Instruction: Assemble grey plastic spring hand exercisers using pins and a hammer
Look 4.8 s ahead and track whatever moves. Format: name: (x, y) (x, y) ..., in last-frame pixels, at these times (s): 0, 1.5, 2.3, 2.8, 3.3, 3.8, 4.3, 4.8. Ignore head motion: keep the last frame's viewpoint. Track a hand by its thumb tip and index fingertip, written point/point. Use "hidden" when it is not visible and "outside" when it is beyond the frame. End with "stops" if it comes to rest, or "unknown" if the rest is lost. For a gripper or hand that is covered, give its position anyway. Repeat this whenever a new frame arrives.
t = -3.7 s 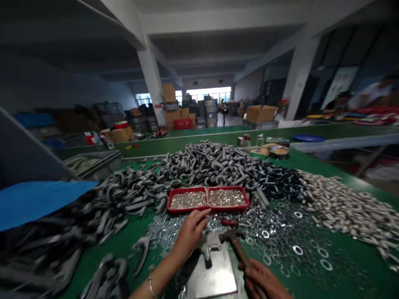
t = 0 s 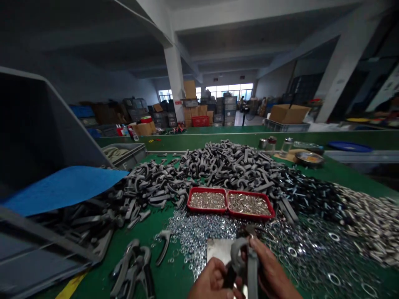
wooden-handled hammer: (251, 232) (251, 232) (251, 232) (251, 232) (255, 248) (259, 263) (256, 264) (273, 287)
grey spring hand exerciser: (242, 266) (234, 289) (225, 270) (225, 270) (226, 271) (229, 271) (229, 267) (228, 271)
left hand: (233, 288)/(229, 268) (234, 283)/(235, 278) (244, 204)/(242, 200) (224, 227)/(226, 229) (221, 256)/(220, 261) (232, 276)/(229, 270) (227, 286)/(230, 259) (220, 274)/(218, 258)
right hand: (247, 242)/(242, 251) (230, 292)/(223, 280) (240, 201)/(241, 201) (237, 246)/(238, 252) (234, 245)/(234, 251) (260, 264)/(266, 266) (259, 273)/(261, 281) (257, 237)/(256, 238)

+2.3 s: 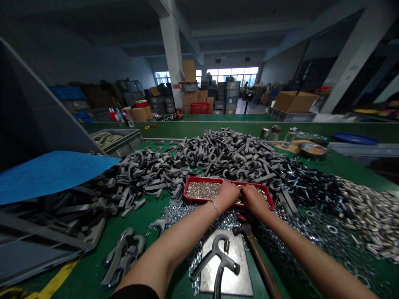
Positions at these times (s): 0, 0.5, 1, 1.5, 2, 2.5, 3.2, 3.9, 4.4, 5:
wooden-handled hammer: (257, 253) (257, 253) (257, 253) (257, 253) (254, 255) (270, 282) stops
grey spring hand exerciser: (220, 260) (220, 260) (221, 261) (225, 261) (225, 258) (224, 262) (223, 260) (223, 261) (221, 243) (221, 253)
small red-handled tool: (242, 218) (242, 218) (242, 218) (242, 218) (242, 218) (244, 219) (241, 231) (233, 220) hidden hidden
left hand: (243, 196)/(240, 192) (221, 220)/(224, 221) (216, 247)/(216, 252) (227, 266)/(224, 260) (222, 276)/(226, 250) (215, 265)/(214, 248) (220, 270)/(217, 249) (220, 271)/(218, 250) (198, 187)/(202, 190) (198, 189)/(201, 191)
right hand: (239, 192)/(240, 192) (234, 238)/(235, 244) (230, 236)/(231, 242) (256, 255)/(262, 257) (256, 266)/(256, 273) (255, 229)/(254, 230) (228, 234)/(231, 236) (226, 218)/(227, 232) (226, 196)/(226, 198) (216, 188)/(218, 186)

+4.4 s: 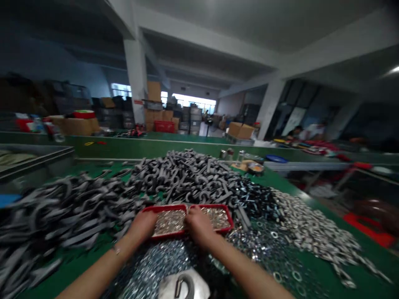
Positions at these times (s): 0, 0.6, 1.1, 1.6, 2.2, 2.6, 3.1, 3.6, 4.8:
grey spring hand exerciser: (183, 289) outside outside outside outside outside outside outside outside
left hand: (155, 220)/(161, 221) (157, 220)/(160, 223) (160, 239)/(161, 236) outside (182, 298)/outside outside outside/(183, 294) unknown
right hand: (189, 223)/(190, 226) (179, 216)/(181, 212) outside outside outside outside outside outside outside

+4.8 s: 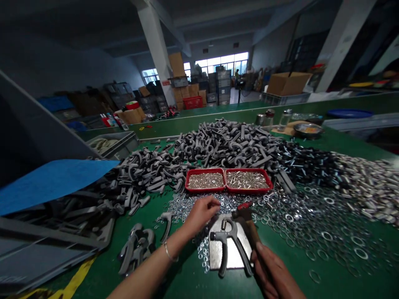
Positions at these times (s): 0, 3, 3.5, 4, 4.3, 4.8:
grey plastic exerciser handle: (166, 223) (162, 221) (176, 231) (190, 242) (195, 243) (189, 234)
left hand: (216, 202)/(219, 202) (164, 224)/(163, 217) unknown
right hand: (257, 244)/(252, 262) (266, 246)/(267, 249) (375, 219)/(365, 221) unknown

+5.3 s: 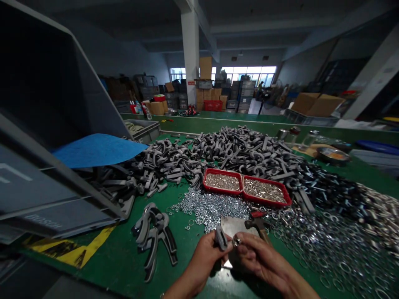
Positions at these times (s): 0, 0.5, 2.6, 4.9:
grey plastic exerciser handle: (221, 239) (223, 240) (253, 262) hidden
metal coil spring: (237, 242) (252, 243) (247, 249) hidden
left hand: (232, 244)/(230, 243) (225, 246)/(226, 230) (268, 263)/(261, 261) unknown
right hand: (238, 236)/(239, 241) (250, 241)/(251, 239) (281, 277)/(266, 274) (316, 196)/(312, 192)

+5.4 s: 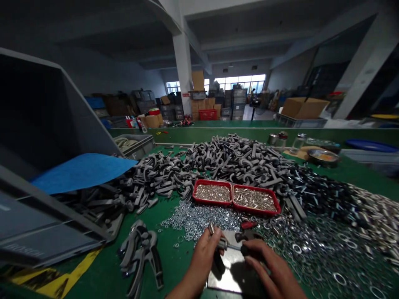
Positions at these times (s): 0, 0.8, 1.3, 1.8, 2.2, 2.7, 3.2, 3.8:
grey plastic exerciser handle: (219, 250) (221, 253) (215, 263) (213, 265) (214, 266) (212, 267) (212, 265) (217, 269)
metal coil spring: (212, 230) (218, 239) (213, 243) (209, 244) (209, 247) (210, 245) (208, 245) (216, 258)
black-knobbed adjustment screw: (240, 248) (231, 258) (228, 267) (224, 268) (223, 272) (224, 268) (223, 268) (223, 275)
left hand: (221, 229)/(225, 239) (224, 242)/(225, 244) (219, 248)/(222, 254) (215, 249)/(217, 255) (215, 250)/(217, 257) (217, 251)/(220, 250) (212, 249)/(213, 256) (221, 261)/(224, 261)
right hand: (250, 259)/(243, 247) (232, 254)/(230, 268) (225, 280)/(229, 278) (223, 277)/(229, 280) (220, 272)/(216, 283) (217, 277)/(223, 276) (218, 282)/(221, 278) (224, 272)/(225, 296)

